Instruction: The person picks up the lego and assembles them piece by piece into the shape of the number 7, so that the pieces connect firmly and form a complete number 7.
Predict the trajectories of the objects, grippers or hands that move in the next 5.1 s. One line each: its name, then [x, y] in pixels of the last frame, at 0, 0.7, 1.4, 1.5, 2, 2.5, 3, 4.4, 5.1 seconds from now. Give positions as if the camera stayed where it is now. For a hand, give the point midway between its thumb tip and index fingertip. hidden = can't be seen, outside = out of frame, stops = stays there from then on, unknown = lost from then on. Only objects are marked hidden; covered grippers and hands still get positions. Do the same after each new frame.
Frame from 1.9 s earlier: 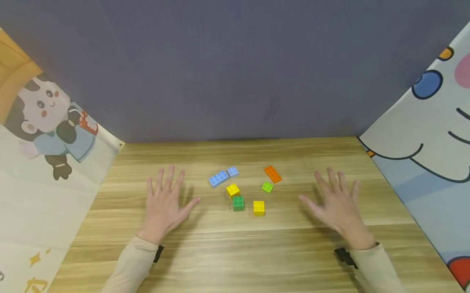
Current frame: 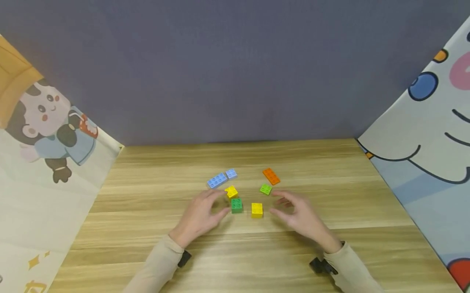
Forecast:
dark green square brick: [236, 206] [236, 206] [238, 208] [238, 209] [240, 209] [243, 210] [244, 211] [248, 215] [248, 216]
yellow square brick: [257, 210] [257, 210] [257, 210] [257, 210] [257, 209] [257, 206] [257, 203] [249, 205] [248, 205]
left hand: [230, 202] [237, 206] [239, 209] [239, 209] [241, 209] [243, 210] [242, 212] [247, 211] [246, 213]
right hand: [273, 204] [264, 211] [262, 211] [262, 211] [262, 210] [262, 208] [261, 205] [251, 206] [250, 207]

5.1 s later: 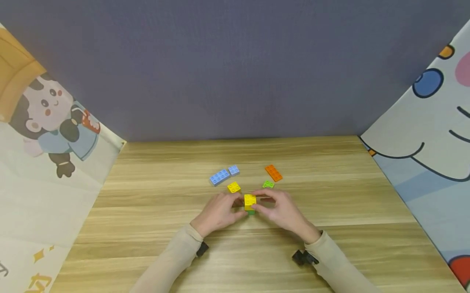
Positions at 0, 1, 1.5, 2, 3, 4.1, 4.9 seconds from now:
left hand: [249, 209] [249, 209] [250, 209] [245, 206] [236, 190] stops

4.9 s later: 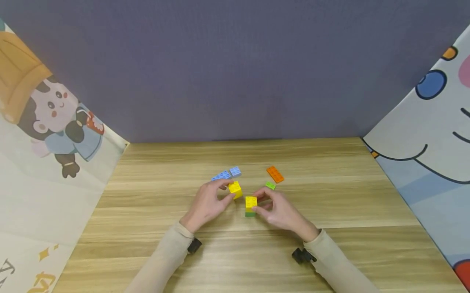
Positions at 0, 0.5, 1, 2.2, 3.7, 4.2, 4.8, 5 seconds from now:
yellow square brick: [235, 190] [238, 189] [241, 187] [249, 194] [252, 198] stops
left hand: [236, 190] [239, 189] [242, 187] [250, 196] [254, 200] stops

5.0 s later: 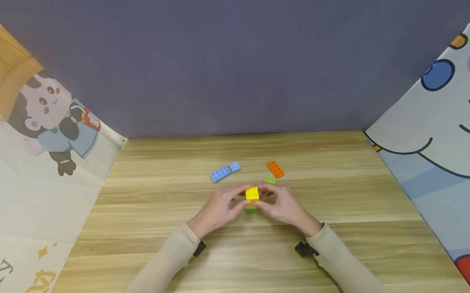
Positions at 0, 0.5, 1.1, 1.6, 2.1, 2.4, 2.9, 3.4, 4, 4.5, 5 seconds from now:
right hand: [254, 199] [255, 199] [255, 200] [255, 200] [258, 200] [267, 191] [281, 178] [282, 173] stops

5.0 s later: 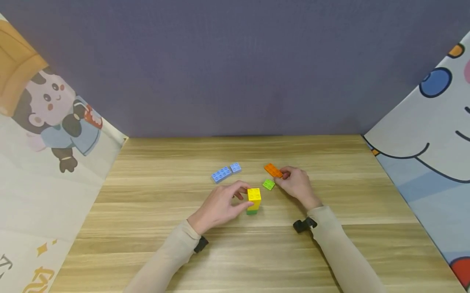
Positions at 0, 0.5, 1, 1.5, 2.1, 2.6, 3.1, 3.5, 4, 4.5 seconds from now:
long orange brick: [273, 171] [275, 172] [275, 172] [272, 174] [266, 176] [265, 178] [265, 179] [265, 181] [265, 183] [263, 185]
right hand: [280, 175] [282, 176] [282, 177] [280, 179] [276, 180] [275, 182] [275, 183] [274, 185] stops

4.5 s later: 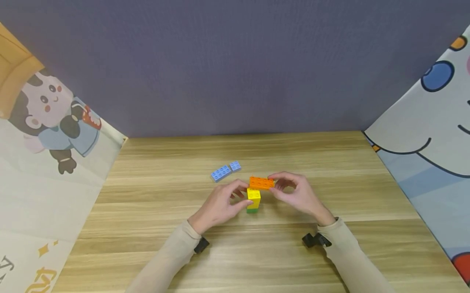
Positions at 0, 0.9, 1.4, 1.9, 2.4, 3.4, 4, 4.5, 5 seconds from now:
long orange brick: [262, 184] [257, 188] [253, 191] [249, 192] stops
right hand: [272, 186] [267, 191] [263, 193] [258, 194] [258, 195] [257, 197] [257, 196] [258, 195] [265, 191]

